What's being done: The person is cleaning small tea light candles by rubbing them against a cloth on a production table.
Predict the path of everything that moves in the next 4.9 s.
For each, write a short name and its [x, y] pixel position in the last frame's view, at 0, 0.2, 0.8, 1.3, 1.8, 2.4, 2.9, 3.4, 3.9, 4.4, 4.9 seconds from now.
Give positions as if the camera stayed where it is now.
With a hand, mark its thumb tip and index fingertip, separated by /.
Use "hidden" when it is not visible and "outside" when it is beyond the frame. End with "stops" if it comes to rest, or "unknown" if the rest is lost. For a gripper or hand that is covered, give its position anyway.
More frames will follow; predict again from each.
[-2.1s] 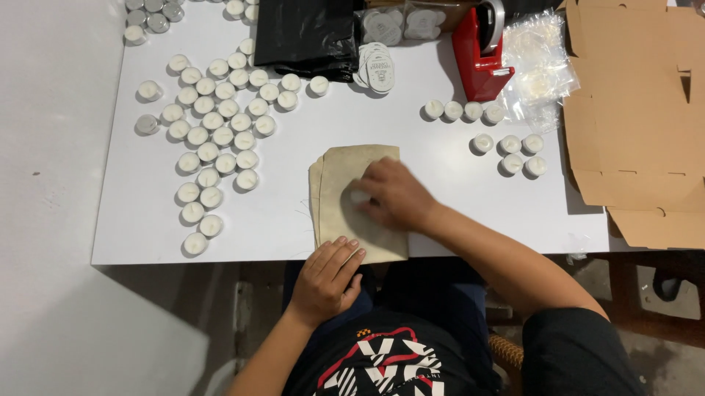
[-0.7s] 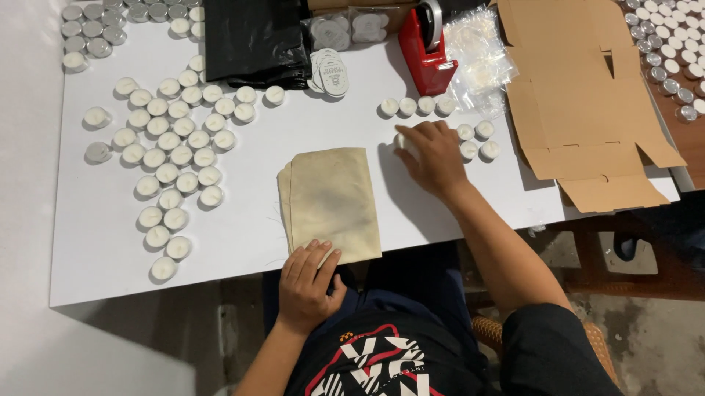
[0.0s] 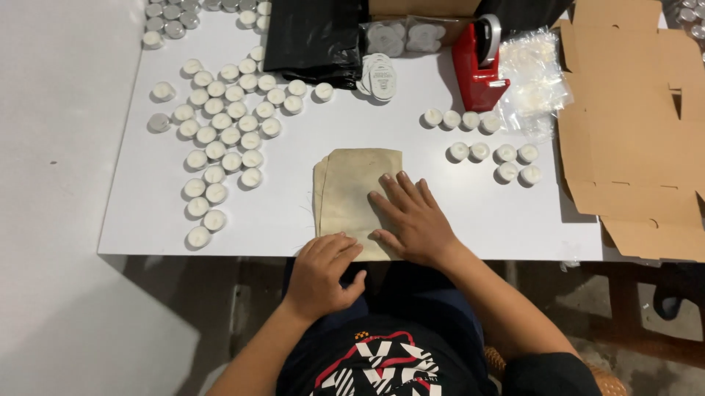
white tea light candle: [251, 177] [251, 177] [302, 194] [346, 209] [346, 202] [359, 188] [358, 189] [342, 222] [363, 171] [346, 208] [346, 219]
left hand: [362, 270]/[362, 246] [284, 197]/[283, 182] [284, 198]/[285, 189] [354, 221]/[357, 195] [344, 236]/[334, 184] [360, 246]/[333, 183] [362, 253]/[334, 183] [350, 251]/[332, 181] [361, 253]/[331, 181] stops
right hand: [371, 233]/[372, 196] [369, 234]/[369, 195] [369, 237]/[367, 197] [368, 231]/[369, 196] [344, 215]/[345, 195] [355, 199]/[353, 178] [356, 201]/[354, 180] [339, 233]/[333, 214] [362, 181]/[360, 163] [344, 220]/[338, 199] [345, 229]/[336, 210]

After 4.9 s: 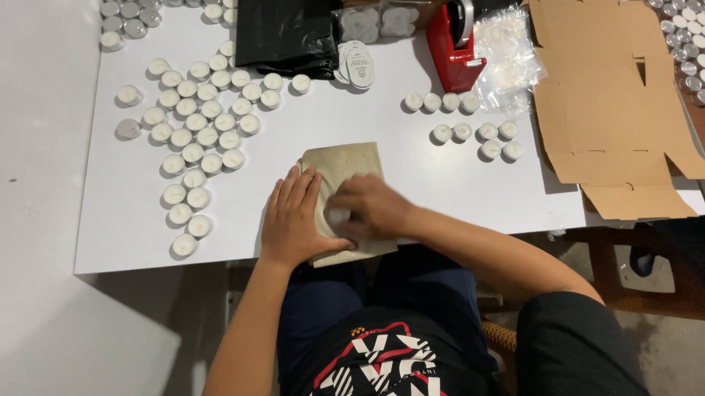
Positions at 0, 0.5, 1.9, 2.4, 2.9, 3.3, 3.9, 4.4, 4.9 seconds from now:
beige folded cloth: [346, 204] [346, 204] [345, 184] [343, 182] [344, 196] [337, 197] stops
white tea light candle: [338, 215] [380, 196] [383, 203] [372, 216] [388, 192] [344, 214] [326, 163] [313, 184] [381, 148]
left hand: [353, 249]/[320, 177] [358, 250]/[319, 178] [379, 244]/[342, 179] [371, 246]/[341, 177] [349, 257]/[344, 193] [344, 264]/[348, 252] stops
right hand: [338, 224]/[327, 206] [376, 206]/[375, 188] [381, 212]/[378, 194] [367, 226]/[367, 208] [383, 200]/[381, 182] [342, 222]/[335, 204] [325, 174]/[322, 156] [313, 194]/[306, 176] [376, 157]/[370, 138]

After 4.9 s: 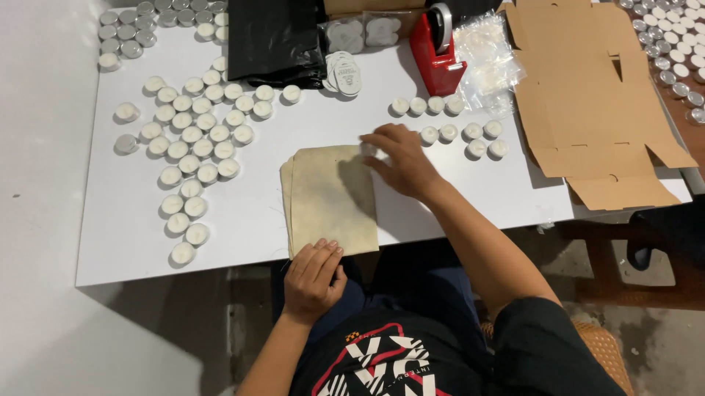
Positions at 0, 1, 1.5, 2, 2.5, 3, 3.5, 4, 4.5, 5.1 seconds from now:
white tea light candle: [370, 150] [399, 140] stops
white tea light candle: [227, 167] [227, 167] [233, 171] [274, 184] [305, 184] [331, 184] [326, 190] [322, 209] [343, 163] [386, 139]
left hand: [340, 264]/[343, 248] [308, 213]/[297, 206] [248, 187]/[243, 178] [283, 186]/[278, 178] [323, 229]/[305, 172] [343, 238]/[298, 167] [343, 237]/[297, 167] [336, 238]/[298, 165] [348, 240]/[297, 165] [349, 239]/[298, 167]
right hand: [366, 159]/[359, 140] [351, 226]/[342, 197] [353, 226]/[341, 199] [354, 227]/[344, 199] [312, 200]/[307, 184] [327, 195]/[323, 176] [319, 199]/[317, 182] [316, 217]/[315, 203] [336, 173]/[338, 158] [384, 151]/[378, 128]

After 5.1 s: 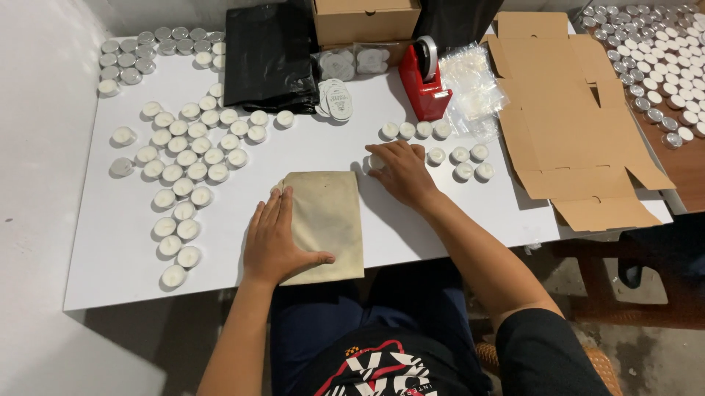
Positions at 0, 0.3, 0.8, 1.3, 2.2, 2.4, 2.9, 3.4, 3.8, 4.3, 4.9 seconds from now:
white tea light candle: [173, 276] [173, 276] [173, 276] [173, 276] [173, 276] [173, 276] hidden hidden hidden [256, 226] [252, 228]
white tea light candle: [188, 256] [188, 256] [188, 256] [188, 256] [188, 256] [188, 256] [188, 256] [215, 239] [237, 225] [263, 208] [261, 211]
left hand: [339, 260]/[289, 189] [340, 263]/[290, 191] [328, 237]/[295, 195] [313, 232]/[296, 201] [314, 243]/[295, 207] [310, 237]/[293, 209] [203, 272]/[180, 259] [198, 264]/[206, 243] [272, 248]/[246, 215] [262, 233]/[251, 207] [265, 231]/[251, 211]
right hand: [373, 172]/[368, 151] [374, 175]/[373, 152] [325, 260]/[322, 210] [326, 243]/[321, 208] [328, 247]/[331, 204] stops

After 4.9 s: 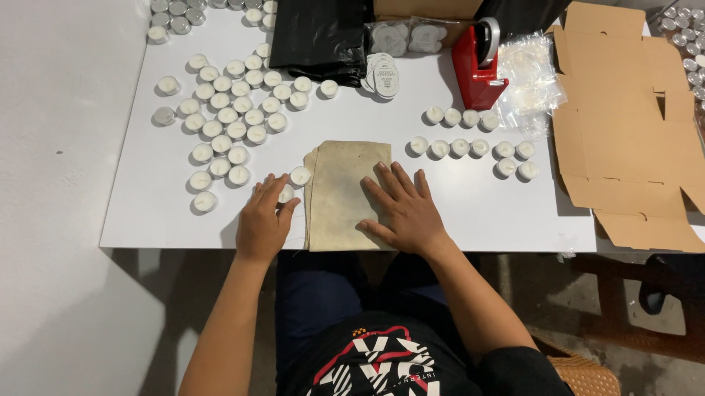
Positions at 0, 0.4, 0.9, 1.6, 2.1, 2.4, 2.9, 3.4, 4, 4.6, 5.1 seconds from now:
white tea light candle: [284, 194] [287, 192] [361, 196] [367, 177] [353, 197] [354, 192] [346, 212] [361, 183] [353, 202] [355, 201] [491, 175]
left hand: [298, 198]/[286, 177] [302, 198]/[289, 178] [355, 213]/[356, 165] [365, 238]/[344, 168] [361, 239]/[343, 166] [364, 239]/[342, 168] [355, 231]/[340, 167] [368, 241]/[342, 166] [360, 239]/[341, 167] [363, 237]/[340, 166] [374, 240]/[343, 167]
right hand: [358, 224]/[366, 181] [359, 225]/[367, 182] [354, 211]/[354, 186] [358, 195]/[358, 177] [351, 207]/[348, 187] [352, 202]/[349, 182] [342, 222]/[336, 204] [357, 192]/[360, 174] [346, 211]/[347, 195] [349, 211]/[347, 194] [481, 178]/[491, 170]

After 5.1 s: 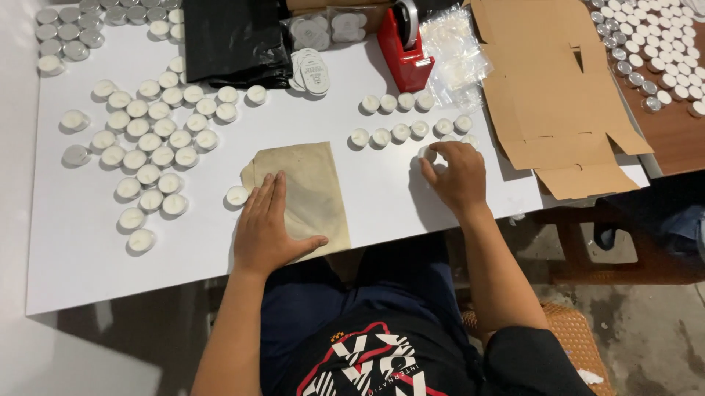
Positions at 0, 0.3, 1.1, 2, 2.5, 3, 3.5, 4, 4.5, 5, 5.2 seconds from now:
white tea light candle: [237, 196] [237, 196] [298, 192] [309, 188] [315, 175] [305, 195] [298, 230] [304, 218] [306, 195] [358, 186] [400, 156]
left hand: [329, 243]/[281, 175] [328, 243]/[281, 177] [327, 252]/[296, 228] [328, 247]/[285, 187] [327, 248]/[285, 187] [326, 248]/[285, 187] [313, 246]/[286, 189] [318, 243]/[285, 187] [326, 247]/[283, 187] stops
right hand: [424, 159]/[432, 150] [422, 156]/[424, 149] [299, 207]/[296, 183] [310, 198]/[304, 180] [315, 187]/[312, 170] [307, 206]/[298, 186] [297, 242]/[291, 224] [305, 229]/[300, 212] [306, 209]/[301, 189] [356, 196]/[351, 178] [402, 164]/[403, 157]

